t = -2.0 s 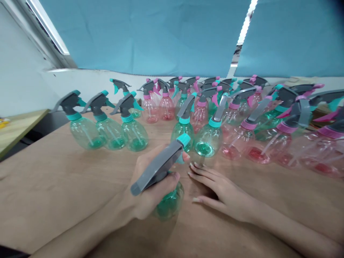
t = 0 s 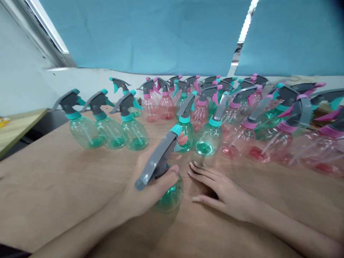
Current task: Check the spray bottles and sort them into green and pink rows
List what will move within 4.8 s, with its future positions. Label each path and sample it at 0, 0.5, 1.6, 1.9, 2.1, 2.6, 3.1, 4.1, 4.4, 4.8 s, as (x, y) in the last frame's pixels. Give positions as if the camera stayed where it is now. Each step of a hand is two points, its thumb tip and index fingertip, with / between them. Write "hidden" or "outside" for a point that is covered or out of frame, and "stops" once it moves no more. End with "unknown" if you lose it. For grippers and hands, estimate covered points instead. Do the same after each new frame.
left hand: (179, 165)/(186, 148) (176, 170)/(189, 159) (182, 162)/(182, 144) (181, 164)/(184, 139) (180, 164)/(185, 140) (176, 167)/(185, 141) (179, 167)/(188, 142) (178, 167)/(186, 140) (179, 167)/(188, 142) (178, 167)/(186, 145)

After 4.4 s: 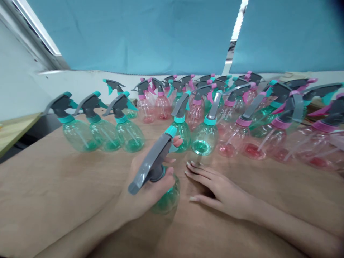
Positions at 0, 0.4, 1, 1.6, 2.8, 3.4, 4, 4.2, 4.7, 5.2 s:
left hand: (174, 169)/(182, 142) (172, 168)/(180, 145) (166, 168)/(172, 163) (174, 167)/(186, 148) (175, 165)/(184, 145) (174, 166)/(182, 151) (168, 179)/(180, 160) (168, 178)/(180, 163) (169, 170)/(176, 152) (174, 165)/(180, 144)

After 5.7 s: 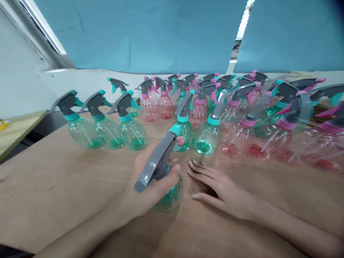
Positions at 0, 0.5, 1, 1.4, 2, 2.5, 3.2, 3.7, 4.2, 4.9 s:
green spray bottle with grey trigger head: (164, 173) (164, 173) (164, 174) (163, 180) (163, 174) (166, 170) (159, 168) (157, 142) (156, 129) (155, 125)
left hand: (178, 163)/(186, 142) (178, 163)/(185, 144) (179, 164)/(187, 142) (174, 174)/(184, 156) (176, 167)/(182, 148) (182, 158)/(181, 136) (176, 174)/(162, 133) (133, 178)/(135, 164) (136, 178)/(142, 171) (164, 156)/(167, 149)
right hand: (195, 198)/(188, 171) (195, 198)/(188, 171) (195, 197)/(187, 171) (195, 198)/(187, 171) (194, 198)/(187, 169) (181, 203)/(181, 160) (151, 198)/(161, 160) (147, 157)/(161, 134) (148, 141)/(162, 120) (181, 135)/(187, 127)

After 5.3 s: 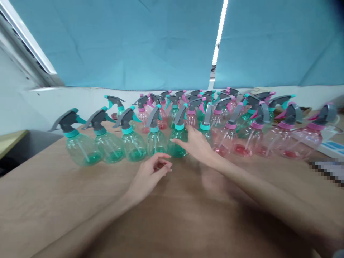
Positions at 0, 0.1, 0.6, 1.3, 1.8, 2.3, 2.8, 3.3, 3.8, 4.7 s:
green spray bottle with grey trigger head: (179, 134) (179, 134) (183, 147) (190, 181) (188, 184) (185, 182) (178, 178) (176, 177) stops
left hand: (170, 165)/(170, 160) (171, 166)/(171, 162) (173, 159)/(170, 156) (202, 167)/(202, 148) (200, 177)/(208, 148) (189, 179)/(204, 152) (186, 173)/(197, 149) (186, 170)/(195, 150) unknown
right hand: (173, 138)/(183, 128) (174, 139)/(182, 130) (179, 155)/(187, 142) (180, 214)/(186, 173) (195, 237)/(188, 173) (206, 201)/(195, 173) (206, 196)/(196, 173) (207, 194)/(196, 173) stops

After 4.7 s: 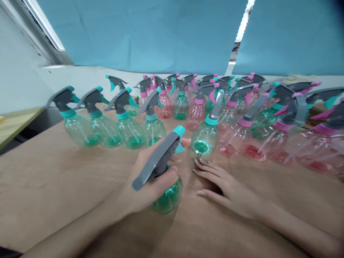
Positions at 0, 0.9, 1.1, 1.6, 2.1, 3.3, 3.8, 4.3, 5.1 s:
left hand: (177, 169)/(190, 137) (178, 174)/(197, 147) (179, 173)/(197, 146) (183, 174)/(194, 148) (177, 180)/(193, 151) (182, 173)/(187, 143) unknown

